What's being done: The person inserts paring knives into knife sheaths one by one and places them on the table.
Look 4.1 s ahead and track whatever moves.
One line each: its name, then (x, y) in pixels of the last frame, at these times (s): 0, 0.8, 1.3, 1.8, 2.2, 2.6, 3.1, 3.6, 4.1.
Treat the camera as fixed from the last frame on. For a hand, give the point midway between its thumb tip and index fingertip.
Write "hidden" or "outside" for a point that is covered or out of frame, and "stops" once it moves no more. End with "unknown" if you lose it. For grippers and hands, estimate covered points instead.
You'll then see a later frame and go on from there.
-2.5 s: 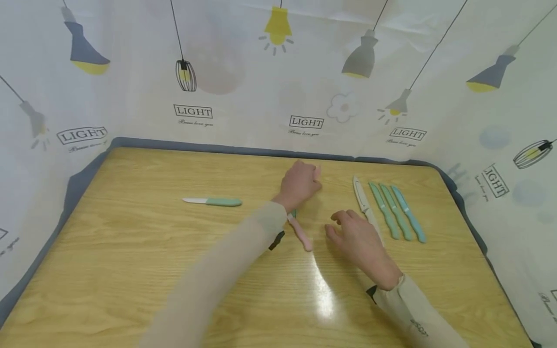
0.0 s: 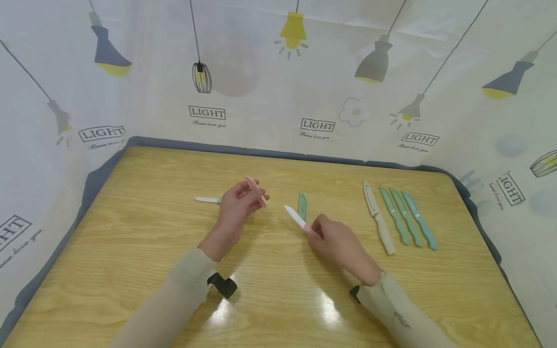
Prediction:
pink knife sheath: (256, 191) (260, 200) (261, 202) (263, 204) (265, 205) (265, 205) (267, 206) stops
left hand: (263, 185) (265, 193) (266, 196) (269, 198) (271, 199) (271, 200) (273, 202) (276, 203) (278, 204)
right hand: (309, 229) (308, 235) (306, 238) (303, 241) (302, 238) (302, 236) (300, 233) stops

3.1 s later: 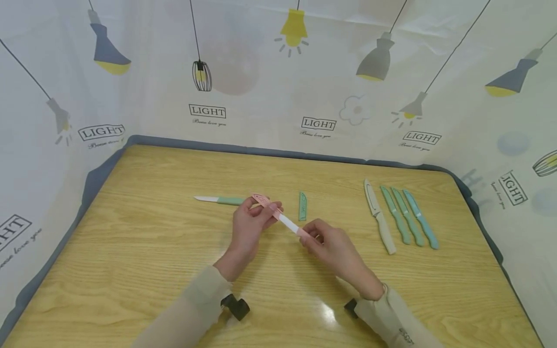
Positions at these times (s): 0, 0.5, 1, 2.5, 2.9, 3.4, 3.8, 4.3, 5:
pink-handled paring knife: (302, 233) (301, 232) (300, 231) (301, 229) (301, 229) (317, 224) (373, 213) (421, 207) (436, 208)
pink knife sheath: (267, 205) (269, 206) (270, 207) (279, 212) (279, 213) (301, 207) (361, 193) (411, 188) (428, 192)
left hand: (274, 201) (277, 203) (278, 203) (286, 208) (286, 209) (279, 203) (251, 194) (227, 187) (220, 182)
right hand: (301, 232) (300, 231) (299, 231) (297, 228) (298, 228) (316, 224) (366, 212) (411, 206) (429, 207)

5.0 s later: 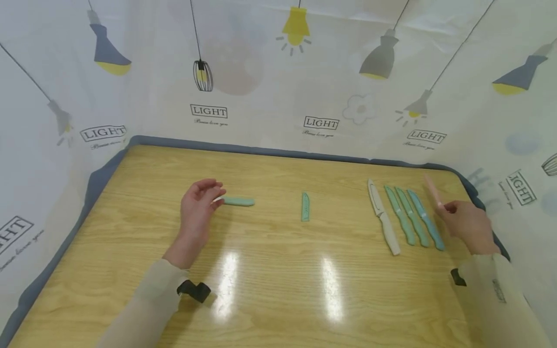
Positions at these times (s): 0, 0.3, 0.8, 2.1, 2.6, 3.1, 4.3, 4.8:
green knife sheath: (305, 207) (305, 207) (305, 207) (305, 207) (305, 202) (305, 197) (218, 192) (190, 195)
left hand: (222, 183) (221, 183) (223, 183) (304, 196) (307, 207) (301, 202) (228, 183) (202, 185)
right hand: (434, 207) (433, 210) (433, 212) (363, 200) (364, 201) (362, 204) (336, 203) (288, 198)

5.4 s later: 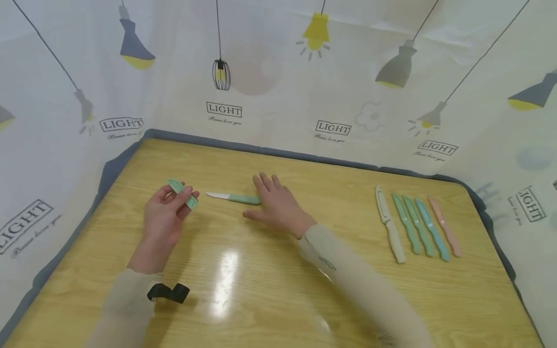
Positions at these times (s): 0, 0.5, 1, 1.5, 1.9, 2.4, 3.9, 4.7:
green-handled paring knife: (235, 197) (234, 197) (238, 206) (270, 214) (300, 217) (314, 233) (309, 245) (308, 245)
green knife sheath: (183, 194) (181, 196) (185, 196) (200, 193) (226, 191) (257, 194) (280, 202) (283, 205)
left hand: (195, 185) (193, 187) (197, 187) (212, 185) (237, 184) (265, 188) (287, 195) (291, 199)
right hand: (251, 193) (235, 197) (243, 207) (269, 217) (296, 219) (306, 231) (303, 243) (301, 243)

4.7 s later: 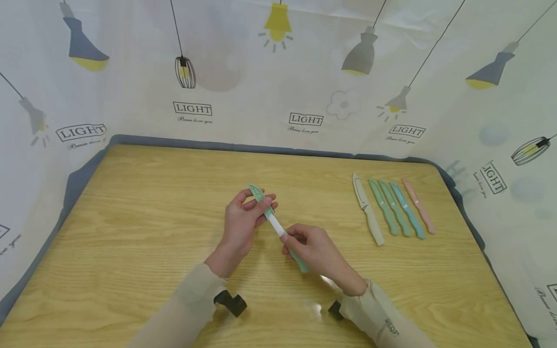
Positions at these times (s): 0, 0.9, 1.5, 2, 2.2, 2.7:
green-handled paring knife: (285, 238) (286, 230) (287, 230) (310, 219) (344, 212) (411, 206)
green knife sheath: (261, 201) (272, 206) (273, 209) (294, 201) (328, 194) (401, 190)
left hand: (269, 194) (280, 199) (280, 202) (270, 195) (253, 192) (219, 188)
right hand: (282, 237) (281, 226) (284, 229) (312, 222) (341, 214) (403, 205)

